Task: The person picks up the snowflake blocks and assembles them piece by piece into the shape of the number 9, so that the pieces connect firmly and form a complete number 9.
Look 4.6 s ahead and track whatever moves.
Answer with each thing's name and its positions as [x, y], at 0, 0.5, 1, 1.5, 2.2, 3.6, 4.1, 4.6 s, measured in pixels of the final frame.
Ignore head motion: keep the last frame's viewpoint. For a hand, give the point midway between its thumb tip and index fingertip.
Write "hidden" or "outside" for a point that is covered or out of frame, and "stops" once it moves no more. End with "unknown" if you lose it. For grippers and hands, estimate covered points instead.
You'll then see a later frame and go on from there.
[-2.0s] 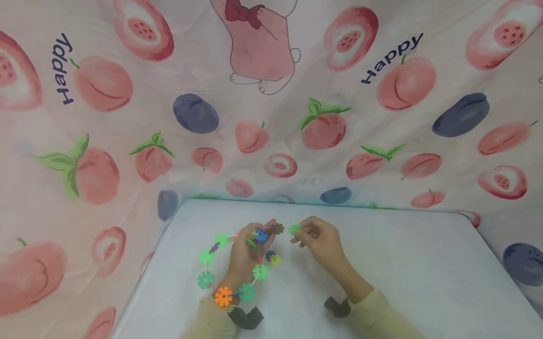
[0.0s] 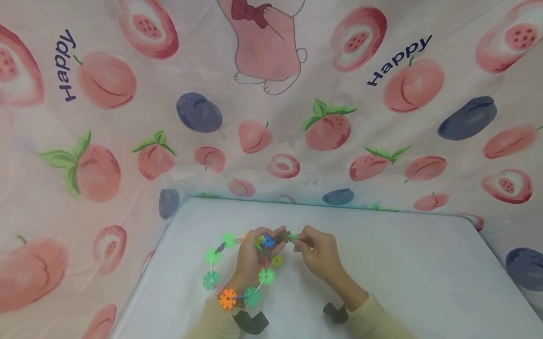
multicolored snowflake block chain: [268, 242] [259, 233] [247, 230] [245, 230] [245, 230] [252, 233] [237, 227] [239, 228]
green snowflake block: [294, 237] [286, 233] [273, 237] [269, 237] [270, 236] [277, 238] [263, 230] [264, 231]
yellow snowflake block: [277, 260] [277, 260] [277, 260] [277, 260] [283, 246] [283, 244] [271, 234] [271, 237]
left hand: [273, 231] [264, 223] [249, 221] [247, 221] [247, 220] [253, 224] [239, 218] [239, 219]
right hand: [298, 243] [293, 241] [281, 255] [280, 260] [285, 245] [286, 242] [277, 254] [274, 258]

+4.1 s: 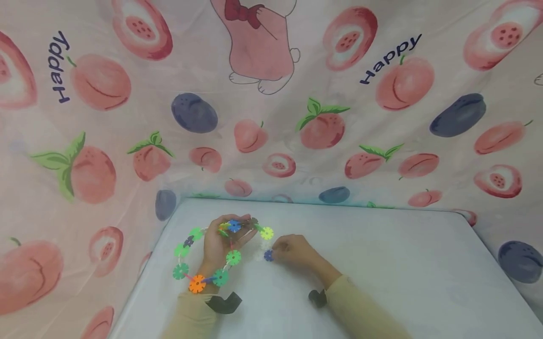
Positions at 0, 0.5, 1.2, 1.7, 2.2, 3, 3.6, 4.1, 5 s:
yellow snowflake block: [267, 233] [268, 235] [263, 235] [267, 234] [270, 236] [258, 227] [257, 229] [261, 229] [264, 228]
dark blue snowflake block: [268, 255] [267, 257] [276, 242] [277, 239] [279, 239] [267, 232] [266, 235] [270, 236] [274, 233]
white snowflake block: hidden hidden hidden hidden hidden [271, 243] [269, 248] [280, 243] [283, 236]
left hand: [236, 217] [236, 219] [233, 220] [237, 220] [240, 222] [226, 216] [224, 217] [229, 216] [231, 217]
right hand: [274, 253] [272, 257] [280, 245] [279, 243] [280, 242] [271, 243] [270, 245] [282, 241] [286, 237]

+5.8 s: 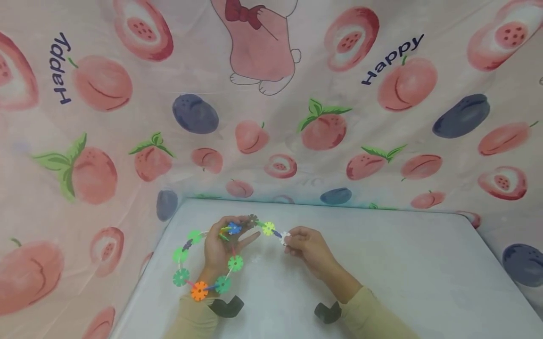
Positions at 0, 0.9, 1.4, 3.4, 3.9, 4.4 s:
multicolored snowflake block chain: [235, 228] [232, 229] [221, 225] hidden hidden hidden
green snowflake block: [260, 225] [257, 225] [248, 222] hidden hidden hidden
yellow snowflake block: [268, 228] [265, 228] [255, 225] hidden hidden hidden
dark blue snowflake block: [277, 234] [274, 233] [264, 229] hidden hidden hidden
white snowflake block: [285, 238] [283, 237] [272, 233] hidden hidden hidden
white snowflake block: [255, 257] [255, 257] [255, 257] [285, 243] [284, 239] [283, 238]
left hand: [236, 221] [233, 222] [222, 217] unknown
right hand: [286, 238] [285, 235] [268, 242] [288, 243] stops

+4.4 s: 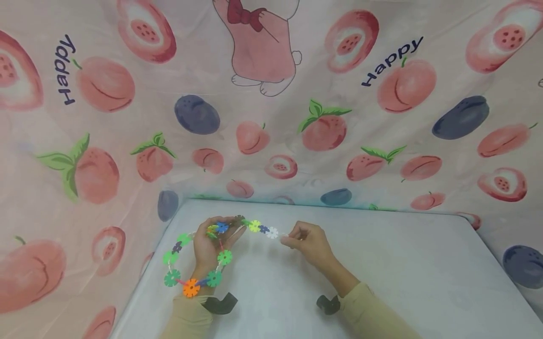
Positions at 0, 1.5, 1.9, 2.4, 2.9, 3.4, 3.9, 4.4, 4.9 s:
green snowflake block: hidden [253, 223] [256, 224] [254, 224] [255, 223] [254, 224] [254, 224] [258, 230] [261, 230]
yellow snowflake block: hidden [261, 225] [263, 224] [262, 226] [262, 224] [263, 224] [262, 227] [265, 234] [267, 235]
dark blue snowflake block: hidden [270, 228] [273, 226] [271, 229] [272, 225] [272, 225] [270, 231] [272, 240] [275, 241]
white snowflake block: hidden [278, 233] [280, 229] [279, 233] [280, 227] [280, 228] [279, 236] [280, 248] [281, 246]
white snowflake block: [283, 238] [286, 237] [289, 232] [289, 235] [290, 231] [290, 231] [289, 238] [288, 254] [288, 254]
right hand: [287, 241] [289, 238] [292, 236] [292, 236] [291, 232] [291, 232] [290, 243] [283, 251] [283, 253]

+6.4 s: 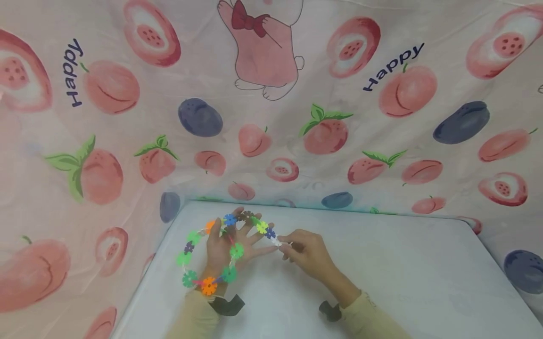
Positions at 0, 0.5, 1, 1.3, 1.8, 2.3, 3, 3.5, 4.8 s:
multicolored snowflake block chain: [230, 219] [225, 218] [223, 221] [223, 224] [223, 223] [225, 220] [226, 223] [247, 228] [287, 232]
green snowflake block: [255, 221] [251, 223] [249, 224] [248, 226] [250, 224] [250, 222] [253, 226] [270, 241] [302, 255]
yellow snowflake block: [262, 227] [258, 227] [256, 231] [255, 231] [256, 228] [256, 226] [259, 230] [273, 249] [301, 265]
dark blue snowflake block: [270, 234] [266, 233] [265, 235] [264, 236] [264, 234] [266, 235] [267, 238] [277, 264] [302, 276]
white snowflake block: [277, 241] [274, 239] [272, 240] [273, 240] [270, 240] [272, 242] [274, 243] [281, 273] [302, 285]
white snowflake block: [283, 246] [282, 242] [281, 244] [282, 242] [278, 244] [282, 243] [282, 247] [286, 280] [303, 293]
left hand: [234, 213] [242, 217] [245, 223] [246, 224] [263, 227] [272, 231] [274, 233] [286, 261] [281, 247]
right hand: [279, 243] [280, 241] [281, 243] [281, 243] [279, 246] [281, 245] [283, 249] [286, 235] [279, 228]

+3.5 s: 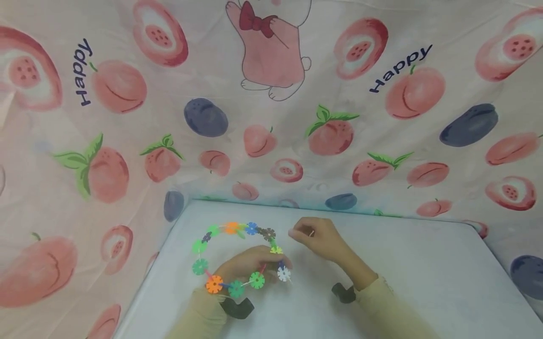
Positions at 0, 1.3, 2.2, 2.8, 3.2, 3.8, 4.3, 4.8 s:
multicolored snowflake block chain: [251, 228] [291, 233] [302, 233] [299, 240] [298, 240] [297, 240] stops
green snowflake block: [273, 242] [305, 256] [299, 257] [296, 267] [296, 269] [293, 269] [292, 270] [288, 271]
yellow snowflake block: [277, 250] [305, 266] [292, 263] [289, 274] [289, 277] [287, 275] [284, 278] [282, 277]
dark blue snowflake block: [281, 265] [305, 278] [286, 271] [283, 282] [282, 286] [280, 285] [276, 287] [275, 287]
white snowflake block: [284, 274] [305, 286] [281, 278] [278, 292] [276, 296] [274, 293] [270, 297] [268, 295]
white snowflake block: [289, 282] [306, 295] [277, 286] [275, 303] [272, 308] [270, 305] [265, 308] [264, 306]
left hand: [289, 262] [284, 248] [258, 217] [274, 228] stops
right hand: [290, 236] [283, 229] [296, 217] [291, 224] [290, 225] [289, 224] stops

